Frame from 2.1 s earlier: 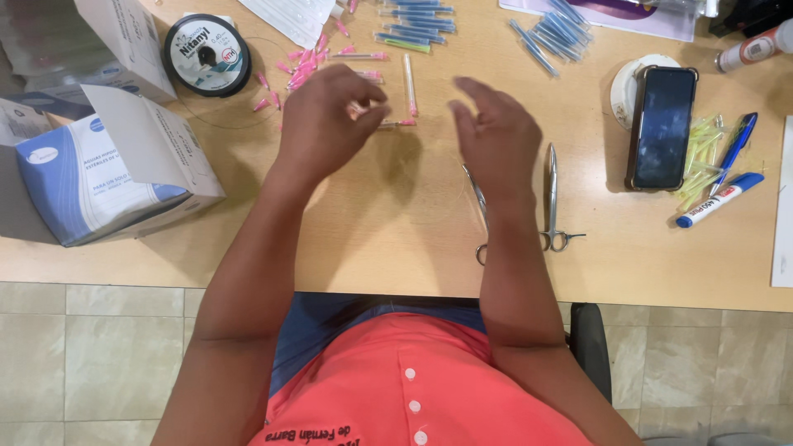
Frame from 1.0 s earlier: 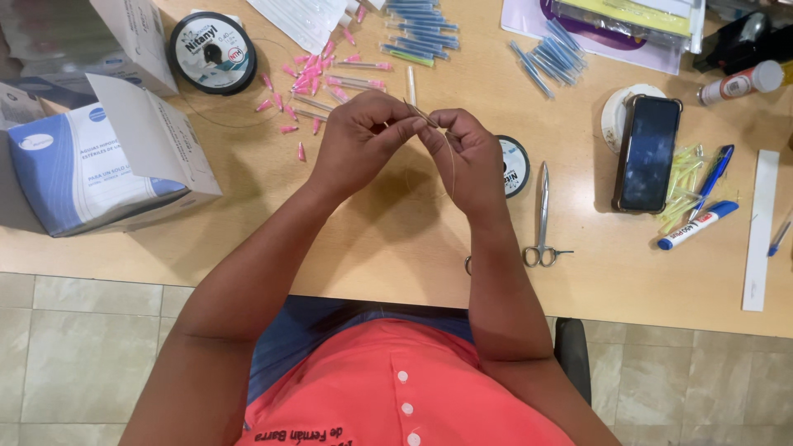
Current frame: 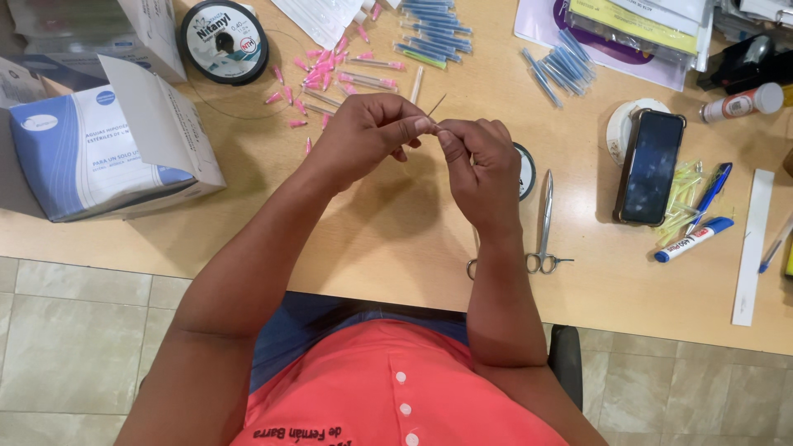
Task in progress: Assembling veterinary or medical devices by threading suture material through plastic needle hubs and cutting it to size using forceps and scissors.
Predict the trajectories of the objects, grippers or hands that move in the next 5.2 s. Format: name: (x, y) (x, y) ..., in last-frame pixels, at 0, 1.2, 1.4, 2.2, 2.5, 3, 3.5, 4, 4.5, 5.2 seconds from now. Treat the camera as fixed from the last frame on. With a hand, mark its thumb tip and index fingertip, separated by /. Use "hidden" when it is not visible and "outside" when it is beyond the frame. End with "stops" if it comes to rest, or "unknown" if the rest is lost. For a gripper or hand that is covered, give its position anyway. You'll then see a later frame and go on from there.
needle with pink hub: (430, 113) (421, 139) (421, 133) (418, 113) (416, 114) stops
left hand: (428, 121)/(430, 123) (410, 143)/(414, 155) (426, 146)/(425, 129) (404, 88)/(394, 101) (405, 87)/(394, 102) (404, 91)/(394, 104) (415, 96)/(403, 108) (412, 99)/(403, 118) (414, 101)/(403, 114) (417, 104)/(409, 120)
right hand: (445, 130)/(435, 131) (435, 133)/(438, 134) (446, 129)/(447, 133) (461, 135)/(464, 135) (456, 139)/(459, 144) (455, 138)/(456, 139) (444, 134)/(446, 132) (463, 140)/(465, 143) (457, 140)/(456, 147) (438, 138)/(446, 128)

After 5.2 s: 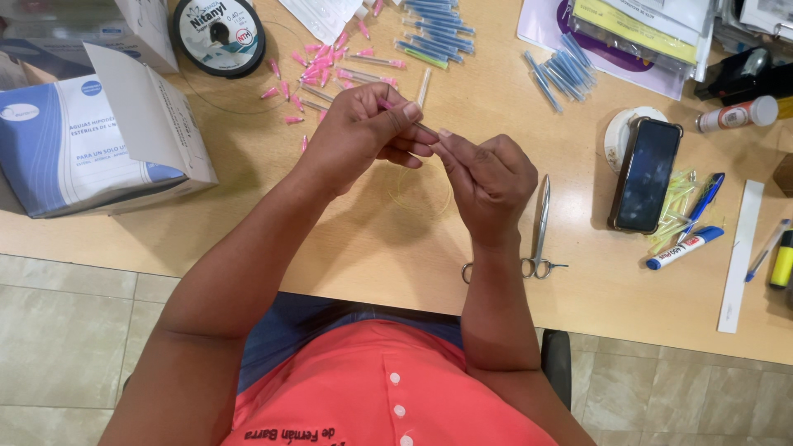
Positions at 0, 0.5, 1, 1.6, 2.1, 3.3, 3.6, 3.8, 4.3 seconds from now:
needle with pink hub: (413, 120) (409, 110) (409, 110) (402, 102) (419, 127) (438, 162) (434, 151) (437, 154) (435, 159)
thin yellow suture thread: (424, 190) (419, 183) (420, 177) (421, 169) (438, 177) (440, 199) (438, 203) (440, 205) (426, 211)
left hand: (419, 106)/(410, 122) (412, 102)/(411, 105) (419, 106)/(393, 50) (411, 94)/(373, 35) (431, 125)/(400, 57) (444, 169)/(450, 145) (443, 152)/(448, 139) (448, 150)/(449, 148) (448, 156)/(448, 150)
right hand: (439, 141)/(448, 132) (448, 142)/(460, 142) (438, 141)/(460, 136) (439, 146)/(462, 130) (422, 172)/(448, 124) (526, 127)/(516, 135) (639, 129)/(628, 123) (481, 121)/(486, 113) (543, 111)/(538, 114)

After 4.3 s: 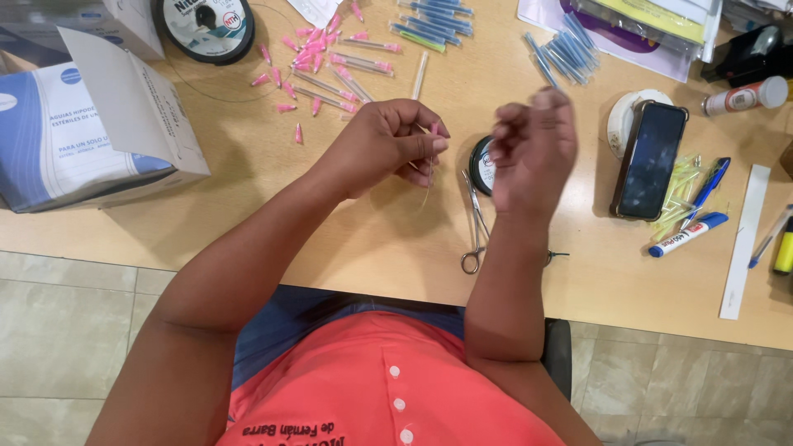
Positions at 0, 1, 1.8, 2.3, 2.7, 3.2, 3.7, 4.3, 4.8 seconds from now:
needle with pink hub: (432, 146) (430, 147) (433, 151) (433, 150) (435, 157) (435, 156) (436, 152) (437, 108) (429, 192)
thin yellow suture thread: (424, 201) (430, 203) (432, 208) (429, 202) (427, 201) (451, 108) (444, 114) (445, 131) (430, 151)
curved steel forceps: (476, 223) (476, 223) (476, 223) (476, 223) (476, 223) (476, 223) (476, 223) (476, 223) (493, 242)
left hand: (445, 143)/(445, 137) (442, 146)/(444, 137) (444, 152)/(447, 143) (446, 147)/(447, 144) (446, 157)/(448, 146) (447, 155)/(450, 143) (446, 153)/(450, 141) (432, 103)/(420, 98) (418, 194)/(409, 190)
right hand: (544, 95)/(539, 98) (562, 96)/(550, 93) (510, 96)/(508, 100) (506, 98)/(524, 78) (444, 120)/(448, 124) (464, 107)/(466, 106) (469, 103)/(466, 100) (503, 225)/(506, 208) (475, 258)/(494, 228)

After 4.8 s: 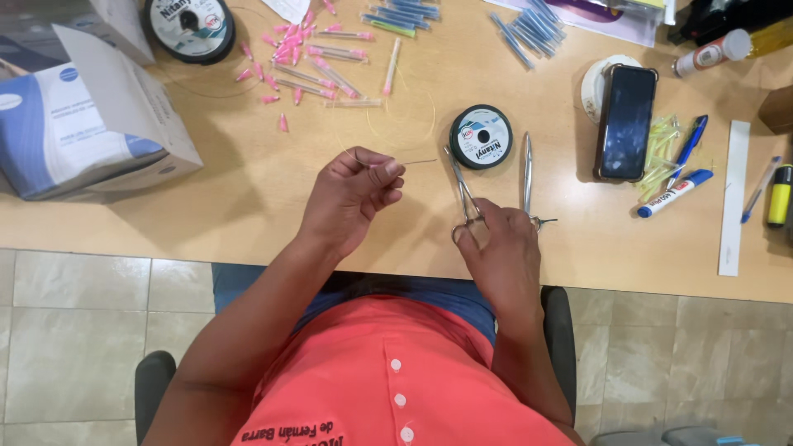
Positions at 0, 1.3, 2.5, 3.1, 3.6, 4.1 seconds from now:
needle with pink hub: (406, 164) (402, 173) (414, 185) (415, 187) (412, 190) (412, 192)
thin yellow suture thread: (403, 124) (386, 129) (383, 127) (386, 127) stops
curved steel forceps: (467, 201) (412, 219) stops
left hand: (395, 166)/(387, 164) (389, 177)/(379, 178) (396, 193)/(399, 192) (393, 192)/(399, 194) (388, 194)/(397, 198) (394, 190)/(396, 195)
right hand: (460, 229)/(476, 199) (391, 274)/(404, 246) (396, 267)/(400, 259) (398, 258)/(405, 263) (399, 263)/(405, 273) (394, 252)/(403, 250)

